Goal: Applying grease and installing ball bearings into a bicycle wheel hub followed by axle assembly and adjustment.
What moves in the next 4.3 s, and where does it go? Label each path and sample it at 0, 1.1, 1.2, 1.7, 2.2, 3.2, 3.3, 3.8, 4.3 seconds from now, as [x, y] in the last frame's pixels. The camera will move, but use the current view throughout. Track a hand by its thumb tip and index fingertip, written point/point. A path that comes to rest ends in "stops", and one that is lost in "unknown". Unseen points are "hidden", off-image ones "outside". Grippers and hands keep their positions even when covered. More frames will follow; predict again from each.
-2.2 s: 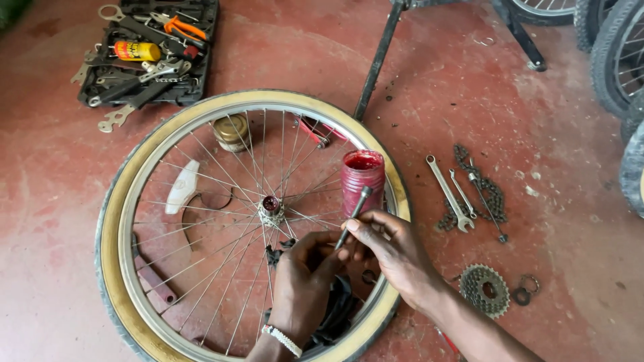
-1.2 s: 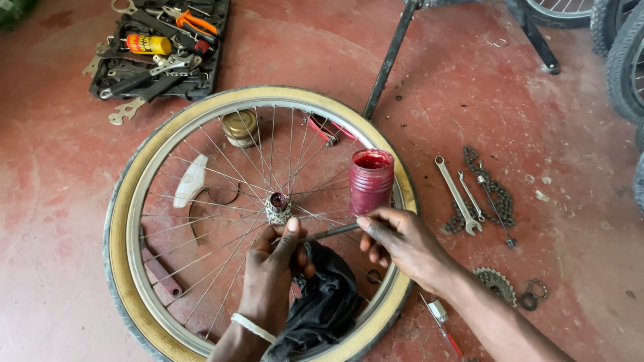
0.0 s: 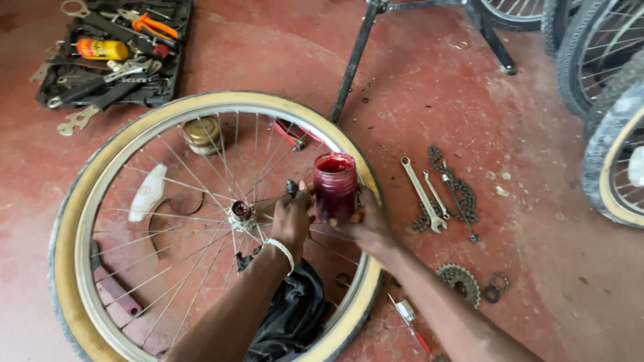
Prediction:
steel hub axle: [292, 193] [266, 238] [258, 253] [262, 252] [229, 237] [340, 328] [342, 330] [334, 324] [331, 316]
red grease jar: [335, 187] [420, 209] stops
black rag: [292, 310] [292, 310] [292, 310] [294, 296] [276, 323] [265, 332] [266, 335] [256, 328] [248, 325]
dark metal ring: [342, 281] [342, 281] [342, 281] [342, 281] [342, 281] [342, 281] [341, 281] [337, 268] hidden
left hand: [302, 183]/[314, 201] [292, 238]/[286, 246] [270, 253]/[264, 253] [274, 251]/[279, 248] [241, 237]/[253, 250] [326, 336]/[323, 325] [326, 334]/[323, 324] [322, 336]/[315, 323] [322, 334]/[313, 319]
right hand: [328, 217]/[350, 184] [320, 273]/[317, 264] [280, 313]/[290, 271] [304, 223]/[305, 248] [288, 287]/[287, 273] [350, 266]/[343, 263] [347, 267]/[338, 259] [343, 260]/[342, 262] [391, 253]/[386, 243]

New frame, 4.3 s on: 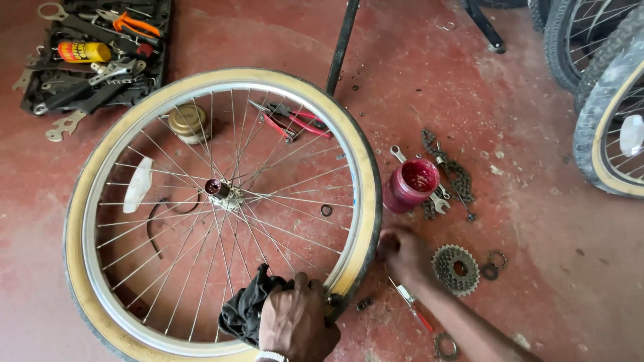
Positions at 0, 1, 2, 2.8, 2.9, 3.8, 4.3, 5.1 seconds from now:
steel hub axle: [331, 300] [338, 300] [292, 219] [288, 218] [285, 213] [279, 213] [286, 217] [288, 225]
black rag: [249, 309] [255, 308] [313, 294] stops
silver metal ring: [326, 210] hidden hidden [301, 231] [302, 232] [286, 227] [294, 229] [297, 238]
small dark cone nut: hidden hidden hidden [350, 208] [337, 216] [318, 218] [325, 223] [329, 234]
left hand: [322, 317]/[313, 303] [327, 320]/[318, 306] [302, 212]/[323, 205] [276, 196]/[286, 176] [276, 192]/[287, 171] [253, 193]/[265, 173] [262, 194]/[276, 180] [269, 201]/[284, 189]
right hand: [389, 238]/[384, 229] [355, 233]/[348, 231] [316, 246]/[309, 233] [352, 219]/[343, 202] [342, 221]/[332, 213] [321, 233]/[318, 213] [327, 235]/[324, 217] [332, 217]/[326, 244]

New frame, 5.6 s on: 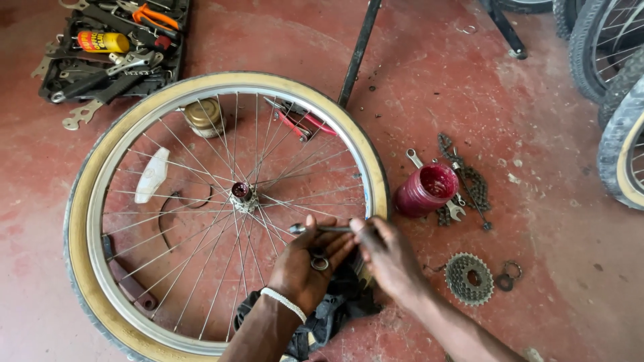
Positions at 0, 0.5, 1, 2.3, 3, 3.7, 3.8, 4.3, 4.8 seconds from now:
steel hub axle: [328, 229] [407, 260] [398, 273] stops
large silver combination wrench: [436, 185] [436, 185] [440, 178] [235, 184] [210, 200] [240, 180] [246, 177] [243, 178] [221, 186]
silver metal ring: [319, 263] [320, 262] [320, 261] [260, 231] hidden hidden hidden hidden hidden
dark metal ring: hidden hidden hidden [247, 206] [259, 210] [251, 193] [254, 193] [243, 183] [225, 178]
left hand: [305, 220]/[328, 220] [314, 249]/[318, 229] [310, 223]/[328, 215] [235, 206]/[245, 198] [248, 212]/[258, 204] [249, 196]/[245, 194] [250, 196]/[245, 194] [235, 186]/[236, 188] [214, 181]/[222, 181]
right hand: [358, 227]/[355, 244] [434, 249]/[432, 253] [451, 227]/[457, 208] [276, 225]/[284, 231] [256, 244]/[258, 252] [260, 199]/[263, 199] [262, 197]/[264, 198] [258, 195]/[261, 200] [231, 210]/[243, 208]

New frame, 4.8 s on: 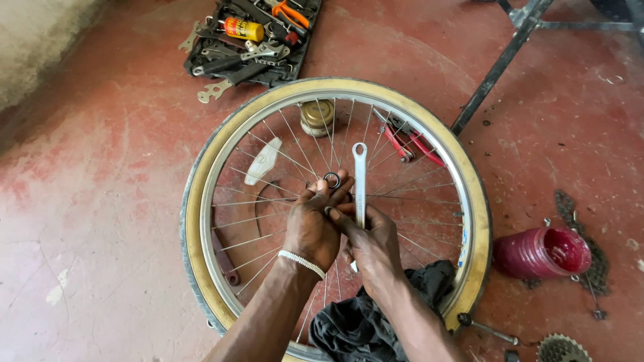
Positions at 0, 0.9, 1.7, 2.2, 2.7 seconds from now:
large silver combination wrench: [360, 201] [374, 180] [371, 186] stops
left hand: [321, 181]/[328, 182] [334, 196]/[329, 202] [341, 198]/[339, 196] [343, 202]/[339, 199] [341, 206]/[339, 202]
right hand: [331, 214]/[340, 213] [353, 196]/[362, 196] [352, 197]/[357, 204] [351, 197]/[356, 208] [355, 202]/[358, 210]

